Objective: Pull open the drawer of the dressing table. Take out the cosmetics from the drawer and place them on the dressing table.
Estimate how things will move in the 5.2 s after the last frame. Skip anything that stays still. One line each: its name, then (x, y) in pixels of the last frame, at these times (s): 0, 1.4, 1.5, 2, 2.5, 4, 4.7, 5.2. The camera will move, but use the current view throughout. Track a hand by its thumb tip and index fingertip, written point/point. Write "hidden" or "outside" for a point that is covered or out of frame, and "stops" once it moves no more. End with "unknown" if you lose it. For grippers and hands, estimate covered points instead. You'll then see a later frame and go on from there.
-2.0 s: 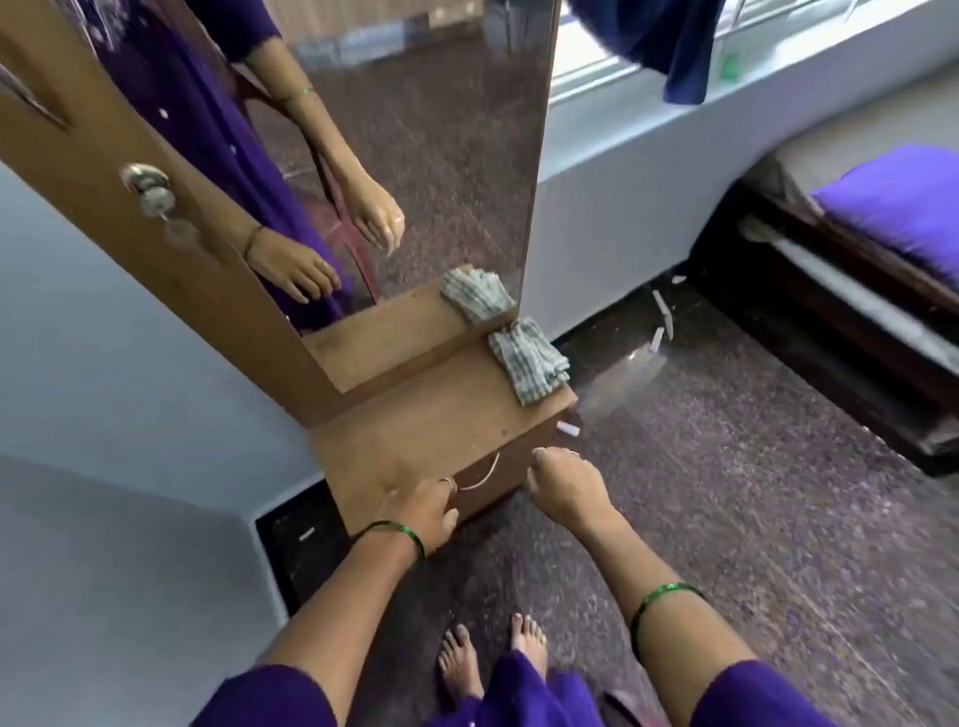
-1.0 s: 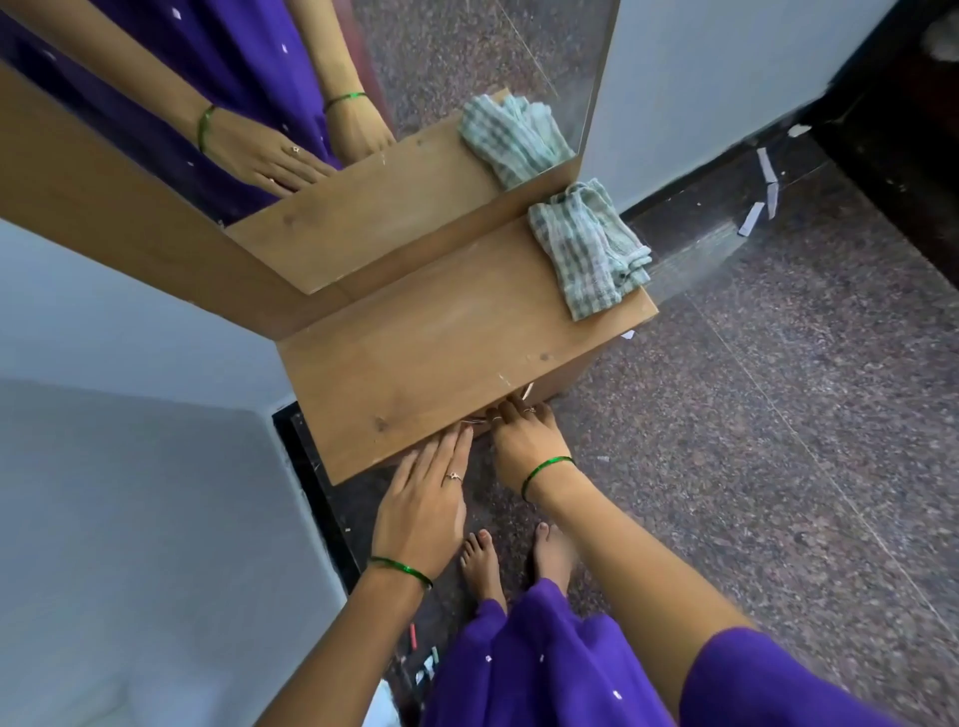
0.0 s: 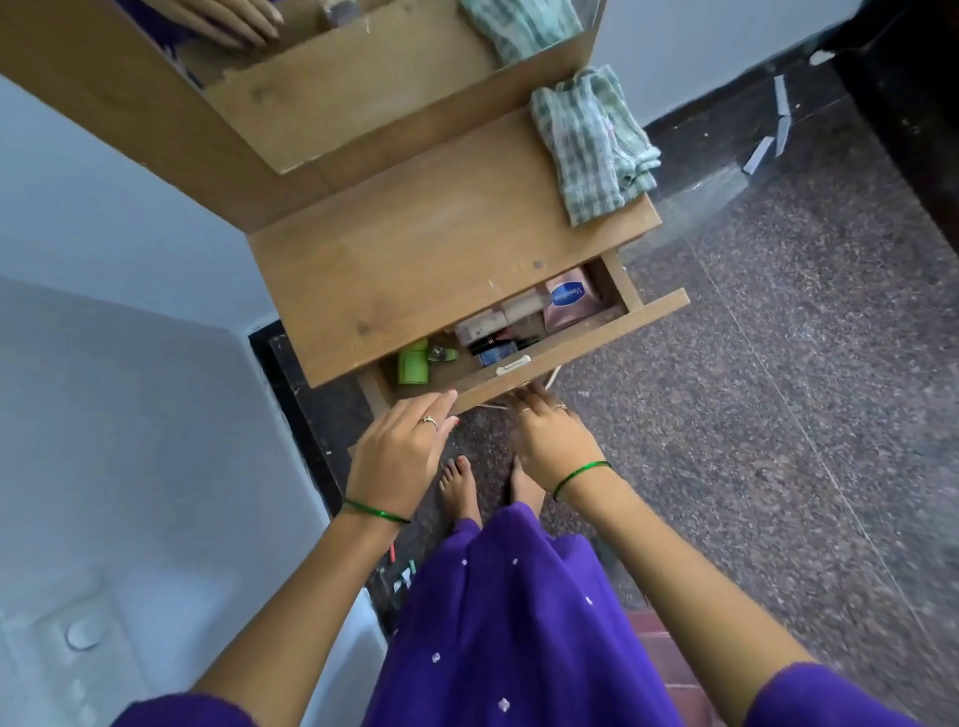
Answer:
wooden drawer: (517, 352) (537, 422) (540, 425) (541, 427) (540, 436) stops
clear plastic box: (499, 316) (499, 316) (499, 316) (499, 316) (543, 400) (561, 398) (494, 253) (442, 221)
lime green bottle: (414, 361) (414, 361) (414, 361) (414, 361) (414, 361) (460, 460) (465, 470) (490, 458)
left hand: (452, 416)/(449, 390) (523, 531)/(514, 529) (526, 536)/(517, 534) (527, 543)/(517, 540) (512, 493)/(492, 446) (451, 487)/(450, 450) (446, 480)/(452, 482) (470, 459)/(480, 442)
right hand: (516, 429)/(508, 392) (593, 484)/(596, 487) (596, 490)/(595, 490) (598, 481)/(600, 490) (564, 428)/(593, 394) (583, 411)/(585, 404) (516, 252)/(521, 260) (457, 215)/(472, 226)

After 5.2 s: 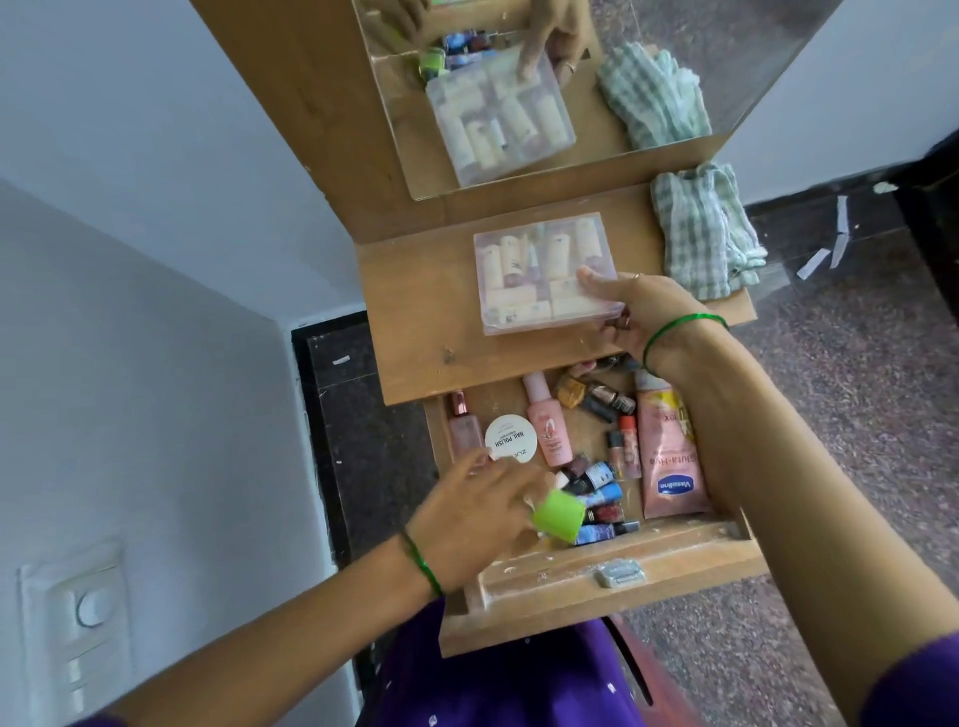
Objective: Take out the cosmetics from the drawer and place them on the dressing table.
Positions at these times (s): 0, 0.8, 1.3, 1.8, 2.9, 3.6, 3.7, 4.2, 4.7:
clear plastic box: (547, 271) (539, 260) (507, 253) (503, 256) (479, 262) stops
lime green bottle: (554, 514) (421, 336) (359, 266) (379, 241) stops
round white-lidded jar: (511, 439) (511, 439) (511, 439) (511, 439) (511, 439) (523, 446) (523, 446) (513, 456) (385, 322)
pink bottle with pale cap: (548, 420) (548, 420) (548, 420) (548, 420) (548, 420) (544, 409) (545, 409) (531, 416) (602, 325)
left hand: (533, 511)/(540, 494) (444, 339)/(428, 332) (383, 272)/(356, 253) (401, 257)/(367, 227) (473, 409)/(448, 379) (500, 459)/(512, 415) (503, 464)/(512, 415) (509, 496)/(497, 423) (412, 351)/(372, 297)
right hand: (571, 271)/(581, 283) (549, 320)/(600, 237) (526, 300)/(575, 250) (521, 305)/(566, 254) (605, 414)/(603, 399) (541, 436)/(563, 421) (542, 435)/(563, 428) (541, 448)/(549, 434) (570, 365)/(595, 340)

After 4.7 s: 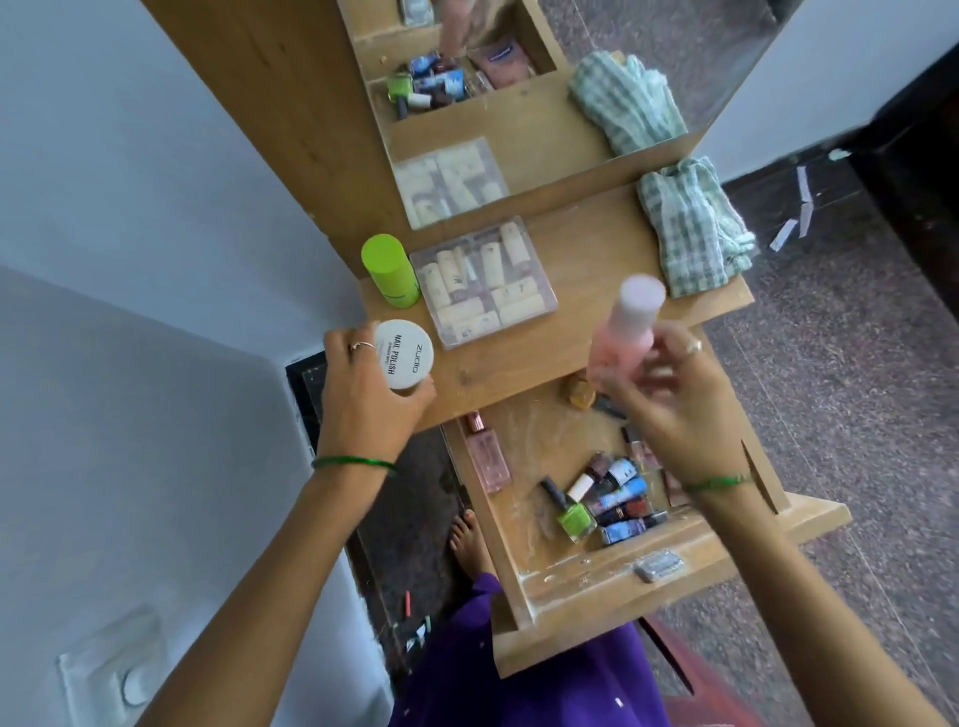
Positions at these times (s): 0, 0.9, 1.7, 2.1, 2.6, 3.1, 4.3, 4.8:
round white-lidded jar: (400, 354) (404, 338) stops
pink bottle with pale cap: (625, 333) (550, 198) stops
pink glass perfume bottle: (487, 454) (487, 454) (487, 454) (487, 454) (495, 432) hidden (725, 469) (748, 499)
pink Vaseline tube: (689, 414) (689, 414) (689, 414) (689, 414) (689, 414) (689, 414) (726, 414) (703, 458)
left hand: (430, 379)/(383, 330) (425, 367)/(380, 299) (466, 417)/(407, 350) (468, 493)/(452, 427) (507, 488)/(507, 432) (552, 458)/(571, 416) (709, 403)/(671, 353) (681, 470)/(641, 432)
right hand: (594, 374)/(614, 346) (555, 245)/(565, 225) (619, 360)/(620, 349) (494, 451)/(502, 455) (481, 450)/(494, 466) (524, 451)/(533, 448) (693, 473)/(714, 478) (728, 502)/(750, 499)

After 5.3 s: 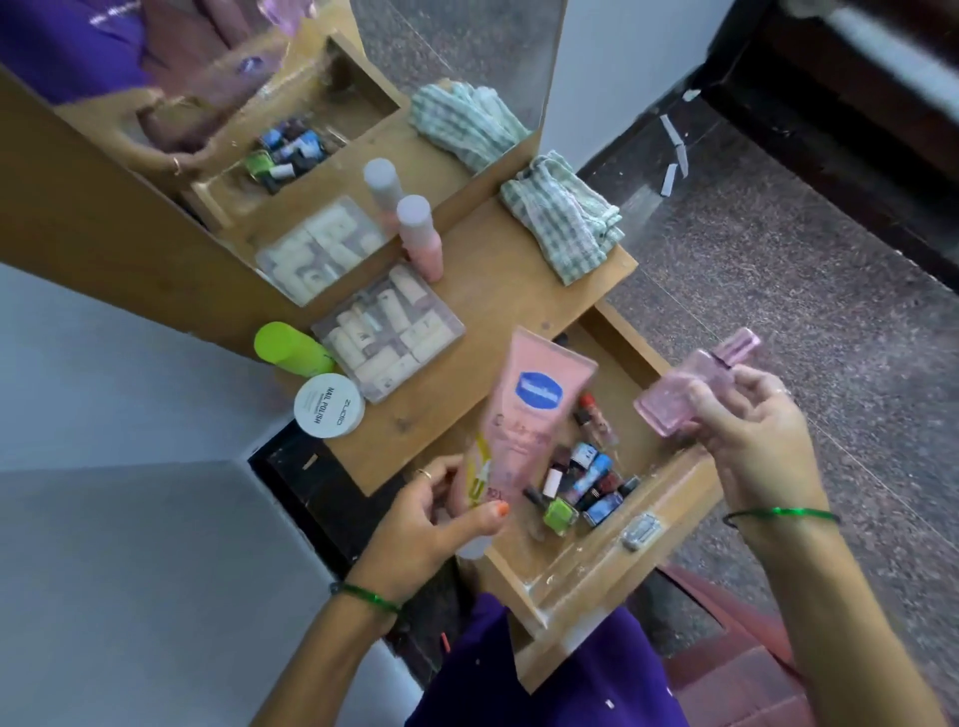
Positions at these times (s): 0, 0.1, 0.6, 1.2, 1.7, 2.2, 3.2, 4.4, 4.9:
pink glass perfume bottle: (691, 385) (651, 363) (504, 266) (459, 240) (448, 231) stops
pink Vaseline tube: (517, 432) (478, 419) (396, 379) (396, 390) stops
yellow lip balm with pink top: (523, 370) (523, 370) (523, 370) (523, 370) (523, 370) (523, 370) (525, 370) (544, 404) (506, 331)
dark-capped clear nail polish: (557, 345) (557, 345) (557, 345) (557, 345) (557, 345) (557, 345) (566, 353) (568, 302) (536, 304)
left hand: (511, 518)/(494, 469) (495, 499)/(469, 449) (440, 410)/(401, 383) (438, 417)/(394, 380) (433, 428)/(362, 398) (516, 494)/(472, 473) (545, 381)/(516, 378) (551, 406)/(548, 388) (510, 328)/(506, 313)
right hand: (693, 384)/(717, 365) (648, 364)/(664, 335) (500, 280)/(505, 246) (453, 251)/(468, 218) (465, 266)/(471, 231) (597, 399)/(590, 379) (562, 365)/(562, 343) (561, 315)/(563, 289) (540, 320)/(538, 290)

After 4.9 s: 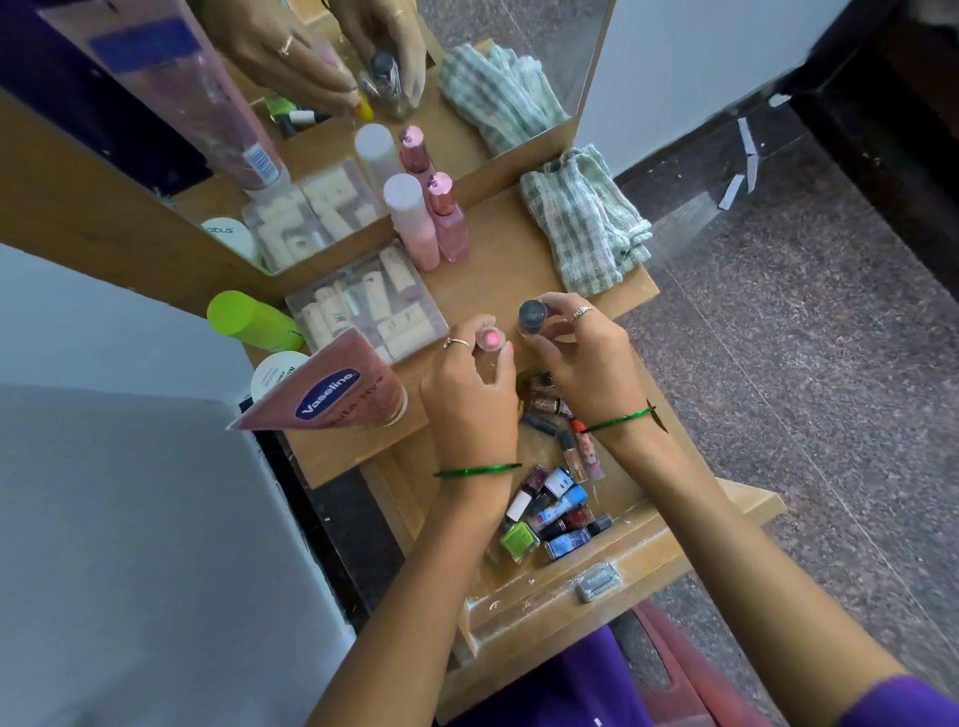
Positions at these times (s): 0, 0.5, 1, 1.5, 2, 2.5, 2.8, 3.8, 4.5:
yellow lip balm with pink top: (490, 343) (460, 274) stops
dark-capped clear nail polish: (532, 318) (509, 291) (491, 273) stops
orange nail polish: (513, 407) (513, 407) (513, 407) (513, 407) (526, 422) (507, 460) (504, 365) (469, 326) (468, 321)
dark-capped bronze nail polish: (548, 405) (548, 405) (548, 405) (548, 405) (554, 408) (594, 432) (577, 373) (499, 307) (498, 308)
left hand: (495, 342)/(493, 323) (467, 297)/(463, 266) (491, 331)/(422, 280) (499, 422)/(503, 384) (505, 447)/(504, 459) (519, 477)/(505, 444) (522, 382)/(498, 353) (475, 345)/(454, 302) (509, 503)/(507, 474)
right hand: (534, 336)/(539, 302) (515, 308)/(516, 281) (550, 336)/(552, 303) (560, 424)/(572, 392) (556, 419)/(566, 395) (585, 442)/(595, 425) (571, 386)/(581, 356) (515, 333)/(509, 297) (585, 466)/(600, 448)

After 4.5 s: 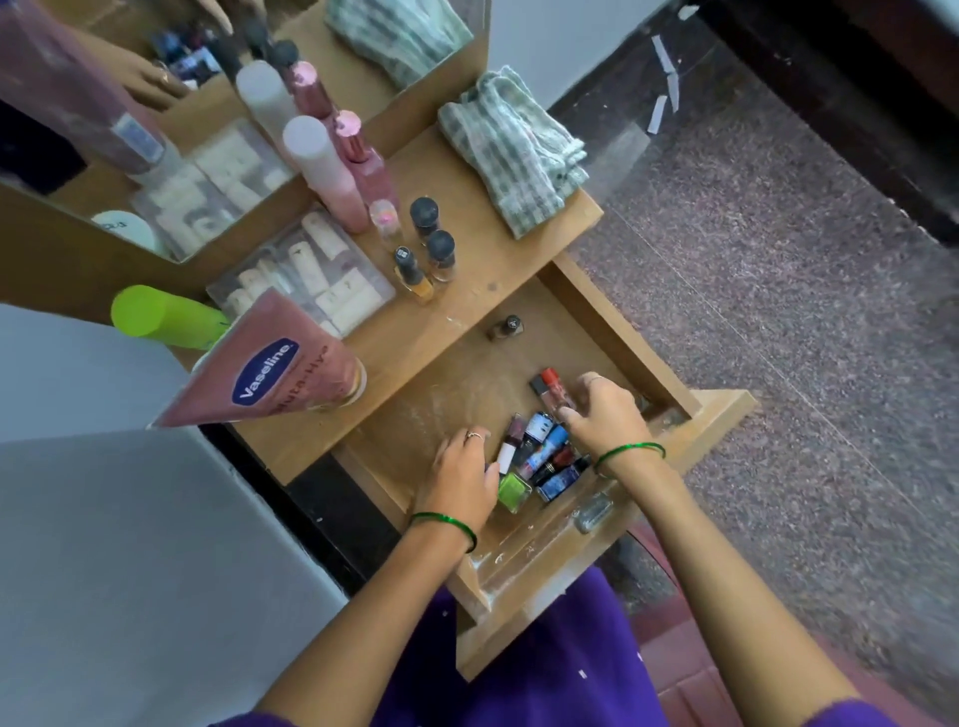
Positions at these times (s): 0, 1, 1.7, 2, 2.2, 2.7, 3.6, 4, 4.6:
white-capped dark nail polish: (509, 445) (465, 467) (254, 455) (271, 437) (275, 425) stops
red and pink lip balm: (559, 391) (537, 389) (361, 372) (361, 361) (360, 347) (356, 336) stops
green nail polish: (512, 490) (512, 490) (512, 490) (512, 490) (512, 490) (512, 490) (503, 475) (475, 456) (474, 404)
pale blue nail polish with black cap: (536, 430) (536, 430) (536, 430) (536, 430) (536, 430) (536, 430) (527, 441) (537, 421) (507, 278)
left hand: (494, 458)/(487, 430) (462, 463)/(465, 456) (264, 456)/(248, 428) (289, 442)/(265, 411) (297, 434)/(266, 405) (302, 459)/(240, 433) (513, 516)/(524, 469) (494, 489)/(494, 455) (496, 437)/(507, 427)
right hand: (562, 406)/(574, 386) (542, 405)/(549, 395) (381, 368)/(378, 352) (381, 373)/(373, 344) (378, 366)/(371, 339) (491, 393)/(485, 367) (546, 445)/(527, 418) (541, 428)/(533, 400) (504, 294)/(507, 261)

